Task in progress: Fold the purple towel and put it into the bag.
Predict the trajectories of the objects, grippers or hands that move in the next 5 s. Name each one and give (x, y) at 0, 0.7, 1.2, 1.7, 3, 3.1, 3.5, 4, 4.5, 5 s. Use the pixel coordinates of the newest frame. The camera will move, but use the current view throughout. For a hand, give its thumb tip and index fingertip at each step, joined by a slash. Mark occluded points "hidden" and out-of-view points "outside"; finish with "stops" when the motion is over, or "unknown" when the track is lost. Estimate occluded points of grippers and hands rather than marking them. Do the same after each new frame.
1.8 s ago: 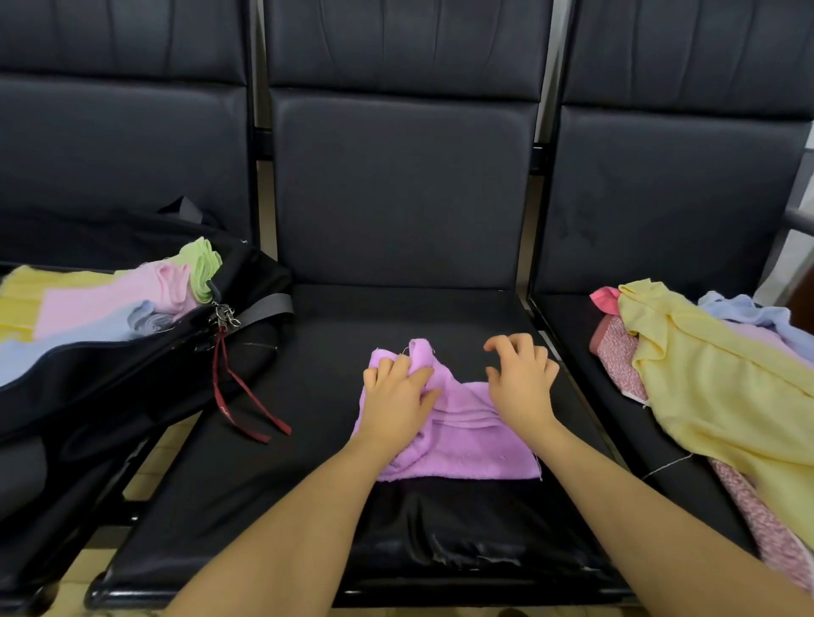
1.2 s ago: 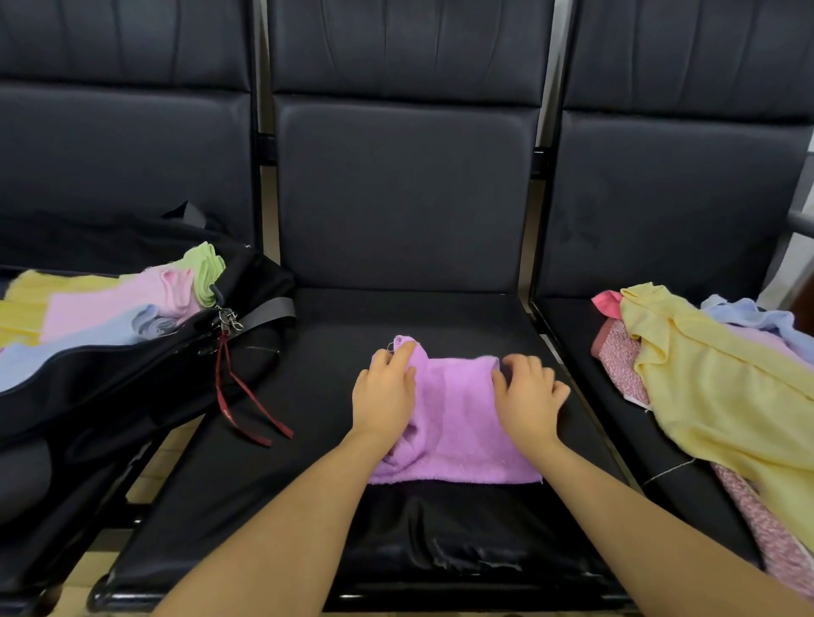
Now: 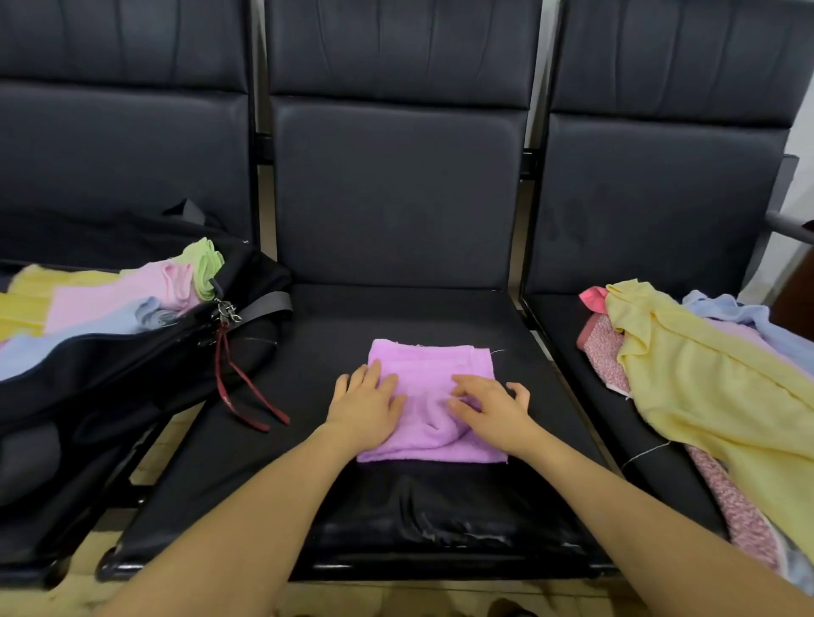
purple towel: (431, 401) (420, 414) (425, 418) (422, 427) (436, 388) (436, 384) (430, 387) (431, 388) (420, 394) (279, 318)
left hand: (401, 392)/(395, 371) (385, 437)/(376, 433) (386, 438)/(377, 428) (363, 433)/(361, 435) (390, 347)/(379, 346) (388, 346)/(378, 342) (386, 355)/(380, 355) (401, 366)/(382, 336) (381, 410)/(375, 375) (252, 275)/(235, 243)
right hand: (450, 396)/(446, 386) (444, 446)/(460, 442) (482, 430)/(484, 437) (464, 459)/(467, 451) (493, 353)/(492, 339) (490, 347)/(490, 333) (477, 352)/(485, 355) (467, 374)/(500, 365) (467, 372)/(474, 380) (350, 278)/(378, 266)

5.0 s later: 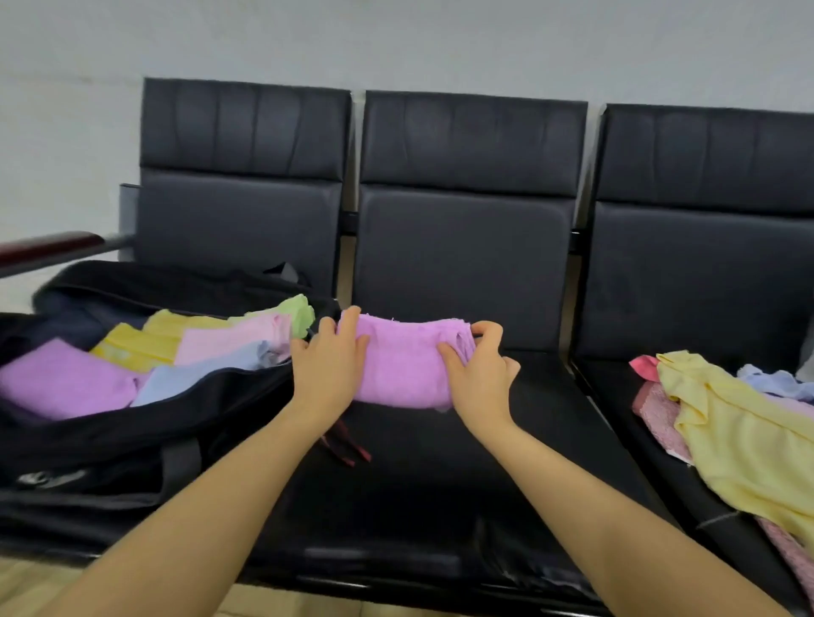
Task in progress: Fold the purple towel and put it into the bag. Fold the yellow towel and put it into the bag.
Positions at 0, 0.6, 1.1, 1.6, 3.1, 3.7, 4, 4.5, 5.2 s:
purple towel: (407, 363) (257, 284) (255, 277) (264, 303) (268, 310) stops
pale yellow towel: (744, 439) (744, 439) (744, 439) (744, 439) (744, 439) outside outside outside (530, 460)
left hand: (361, 328)/(348, 302) (219, 269)/(212, 257) (222, 265)/(221, 256) (250, 299)/(258, 299) (565, 382)/(558, 356) outside/(809, 482) (792, 487)/(801, 509) (730, 420)/(734, 446) (450, 405)/(449, 420)
right hand: (443, 335)/(467, 326) (290, 255)/(307, 245) (279, 249)/(292, 242) (281, 291)/(279, 271) (620, 400)/(620, 384) outside outside outside (513, 444)/(511, 440)

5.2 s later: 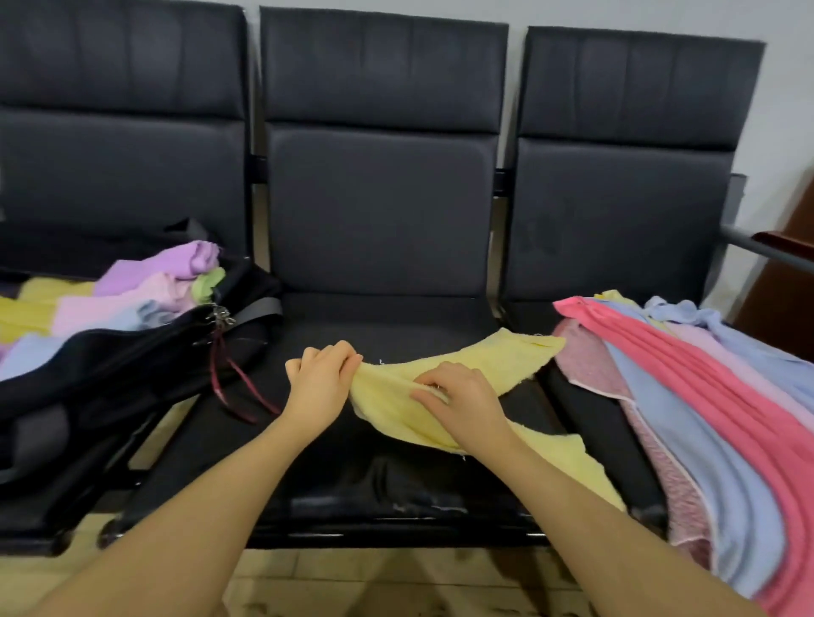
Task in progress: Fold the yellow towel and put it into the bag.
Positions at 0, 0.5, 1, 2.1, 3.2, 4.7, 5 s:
pale yellow towel: (439, 401) (382, 408) (378, 403) (388, 398) (382, 409) (349, 380) (361, 337)
left hand: (352, 353)/(352, 369) (321, 380)/(310, 382) (332, 352)/(322, 360) (355, 321)/(376, 319) (348, 346)/(359, 314) (332, 287)/(324, 305) (332, 191)/(312, 202)
right hand: (410, 386)/(411, 383) (383, 382)/(389, 379) (383, 392)/(396, 405) (431, 317)/(420, 300) (419, 328)/(404, 316) (391, 296)/(388, 298) (401, 201)/(398, 205)

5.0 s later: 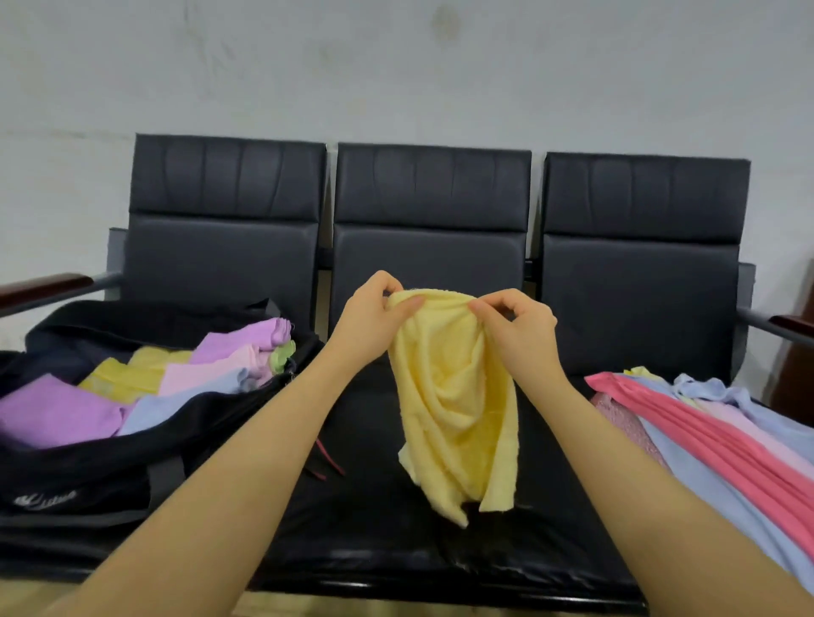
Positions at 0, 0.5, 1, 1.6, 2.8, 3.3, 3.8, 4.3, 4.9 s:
pale yellow towel: (455, 401) (452, 395) (459, 363) (461, 420) (483, 357) (471, 387) (462, 369) (467, 389) (470, 391)
left hand: (420, 292)/(405, 299) (409, 222)/(410, 210) (348, 222)/(348, 190) (362, 249)/(366, 237) (351, 213)/(348, 200) (334, 236)/(326, 214) (328, 225)/(323, 235) (318, 221)/(318, 217) (307, 228)/(316, 247)
right hand: (470, 300)/(470, 303) (527, 244)/(522, 229) (617, 238)/(630, 197) (595, 288)/(600, 268) (644, 234)/(662, 211) (643, 251)/(656, 224) (646, 250)/(634, 251) (661, 249)/(657, 231) (673, 251)/(662, 254)

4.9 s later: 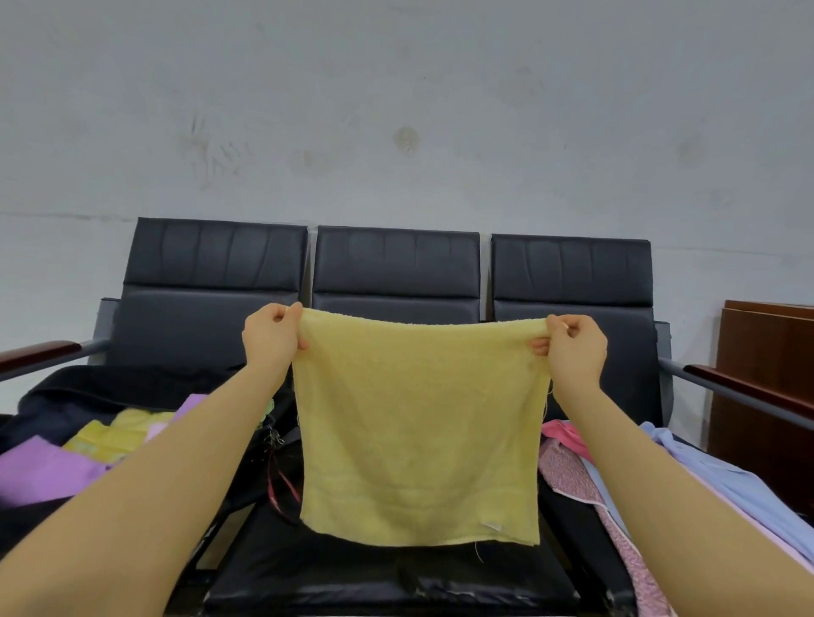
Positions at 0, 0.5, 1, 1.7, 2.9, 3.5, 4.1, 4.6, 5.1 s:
pale yellow towel: (420, 430) (426, 446) (417, 359) (417, 496) (412, 507) (412, 518) (389, 511) (443, 514) (424, 508)
left hand: (293, 305)/(300, 320) (319, 342)/(323, 352) (326, 323)/(331, 332) (318, 446)/(313, 459) (378, 501)/(373, 479) (341, 496)/(342, 460) (370, 440)/(364, 414) (453, 468)/(442, 445) (411, 505)/(408, 491)
right hand: (558, 319)/(553, 321) (534, 352)/(530, 356) (517, 332)/(512, 332) (510, 443)/(506, 447) (440, 492)/(442, 479) (431, 510)/(427, 491) (391, 505)/(393, 488) (469, 491)/(466, 472) (432, 496)/(429, 484)

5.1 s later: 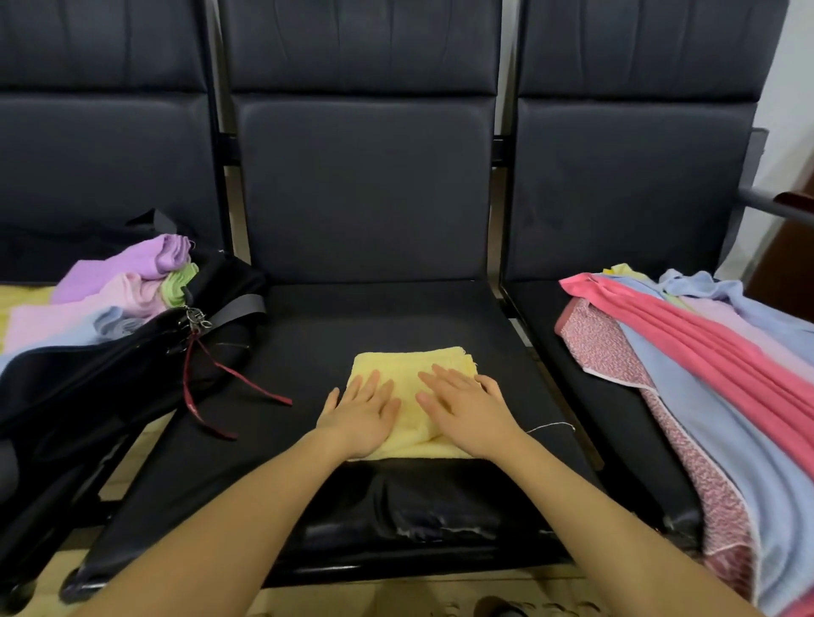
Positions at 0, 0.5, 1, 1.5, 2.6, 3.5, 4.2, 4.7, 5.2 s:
pale yellow towel: (411, 401) (401, 385) (406, 388) (402, 389) (406, 383) (410, 375) (399, 364) (305, 325) (78, 283)
left hand: (394, 398)/(390, 376) (384, 383)/(381, 363) (392, 423)/(397, 411) (380, 432)/(377, 419) (365, 390)/(366, 387) (364, 341)/(350, 337) (358, 351)/(340, 352) (248, 312)/(224, 310) (15, 274)/outside
right hand: (421, 391)/(418, 371) (415, 394)/(412, 384) (454, 410)/(451, 411) (428, 431)/(427, 408) (426, 428)/(431, 409) (432, 357)/(463, 347) (427, 349)/(439, 345) (336, 293)/(358, 290) (103, 238)/(130, 235)

